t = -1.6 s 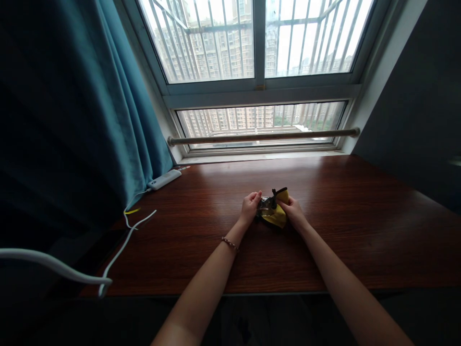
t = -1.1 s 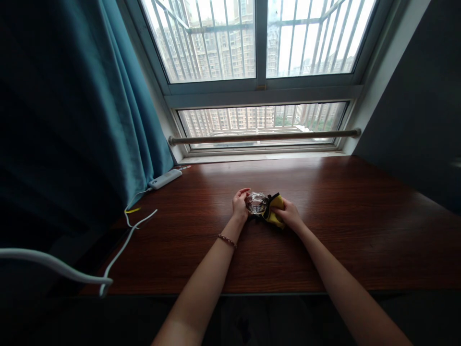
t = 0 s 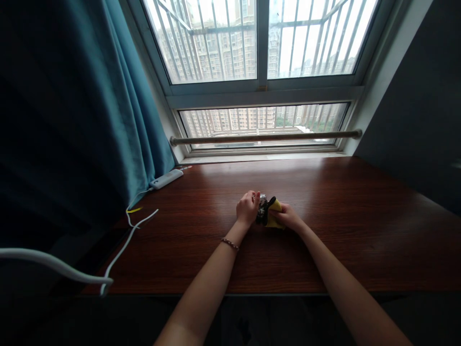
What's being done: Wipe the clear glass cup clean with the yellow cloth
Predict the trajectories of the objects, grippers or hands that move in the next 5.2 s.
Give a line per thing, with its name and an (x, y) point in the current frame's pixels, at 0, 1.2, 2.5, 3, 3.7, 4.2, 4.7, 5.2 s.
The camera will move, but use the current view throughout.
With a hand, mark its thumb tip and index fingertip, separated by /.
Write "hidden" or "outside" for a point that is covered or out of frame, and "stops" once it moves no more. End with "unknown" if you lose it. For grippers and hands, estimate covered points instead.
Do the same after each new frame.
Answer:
clear glass cup: (261, 207) (261, 203) (266, 209) (264, 207) (266, 204) (264, 202) (253, 200) (248, 197)
yellow cloth with black trim: (273, 213) (275, 211) (273, 206) (273, 206) (275, 207) (273, 207) (268, 208) (286, 209)
left hand: (260, 196)/(258, 196) (251, 193)/(261, 195) (266, 197)/(269, 196) (261, 194)/(271, 198) (265, 199)/(260, 192) (262, 197)/(256, 192) (243, 191)/(254, 194) (237, 191)/(250, 189)
right hand: (271, 212)/(269, 212) (273, 206)/(273, 205) (274, 205)/(272, 198) (275, 201)/(270, 197) (273, 204)/(271, 198) (272, 205)/(269, 200) (270, 212)/(267, 200) (314, 193)/(305, 191)

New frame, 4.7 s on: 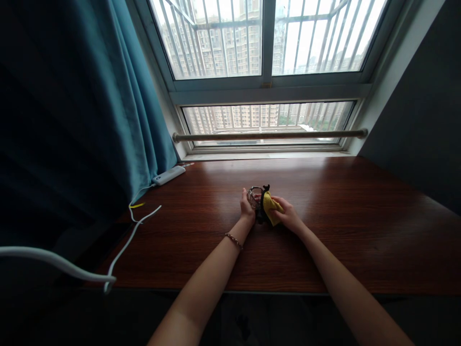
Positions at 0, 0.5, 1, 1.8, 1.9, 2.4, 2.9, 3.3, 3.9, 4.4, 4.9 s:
clear glass cup: (256, 198) (250, 195) (251, 194) (249, 194) (249, 194) (244, 192) (245, 192) (245, 193) (245, 193) (239, 191) (241, 191)
yellow cloth with black trim: (270, 207) (288, 208) (290, 207) (292, 205) (293, 207) (289, 242) (288, 240) (286, 238) (289, 231) (291, 231) (301, 227)
left hand: (245, 189)/(257, 192) (239, 189)/(253, 188) (239, 189)/(253, 188) (238, 189)/(252, 188) (238, 189)/(252, 188) (234, 189)/(248, 186) (235, 190)/(248, 187) (235, 189)/(249, 187) (235, 189)/(249, 186) (231, 190)/(243, 184) (232, 189)/(244, 185)
right hand: (272, 210)/(270, 199) (317, 193)/(308, 190) unknown

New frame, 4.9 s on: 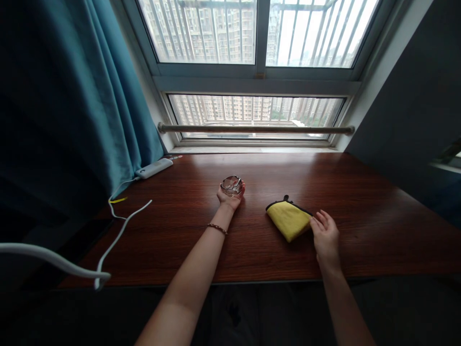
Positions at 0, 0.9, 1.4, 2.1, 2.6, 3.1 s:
clear glass cup: (231, 185) (232, 186) (232, 186) (250, 189) (266, 184) (349, 176)
yellow cloth with black trim: (290, 219) (293, 217) (319, 219) (397, 228) stops
left hand: (222, 183)/(235, 179) (222, 184)/(236, 180) (222, 184)/(236, 180) (239, 183)/(254, 185) (238, 181)/(251, 184) (259, 190)/(259, 194)
right hand: (311, 217)/(318, 210) (269, 220)/(271, 205) (309, 219)/(311, 206) (286, 205)/(282, 192) (268, 193)/(264, 189) (351, 182)/(354, 180)

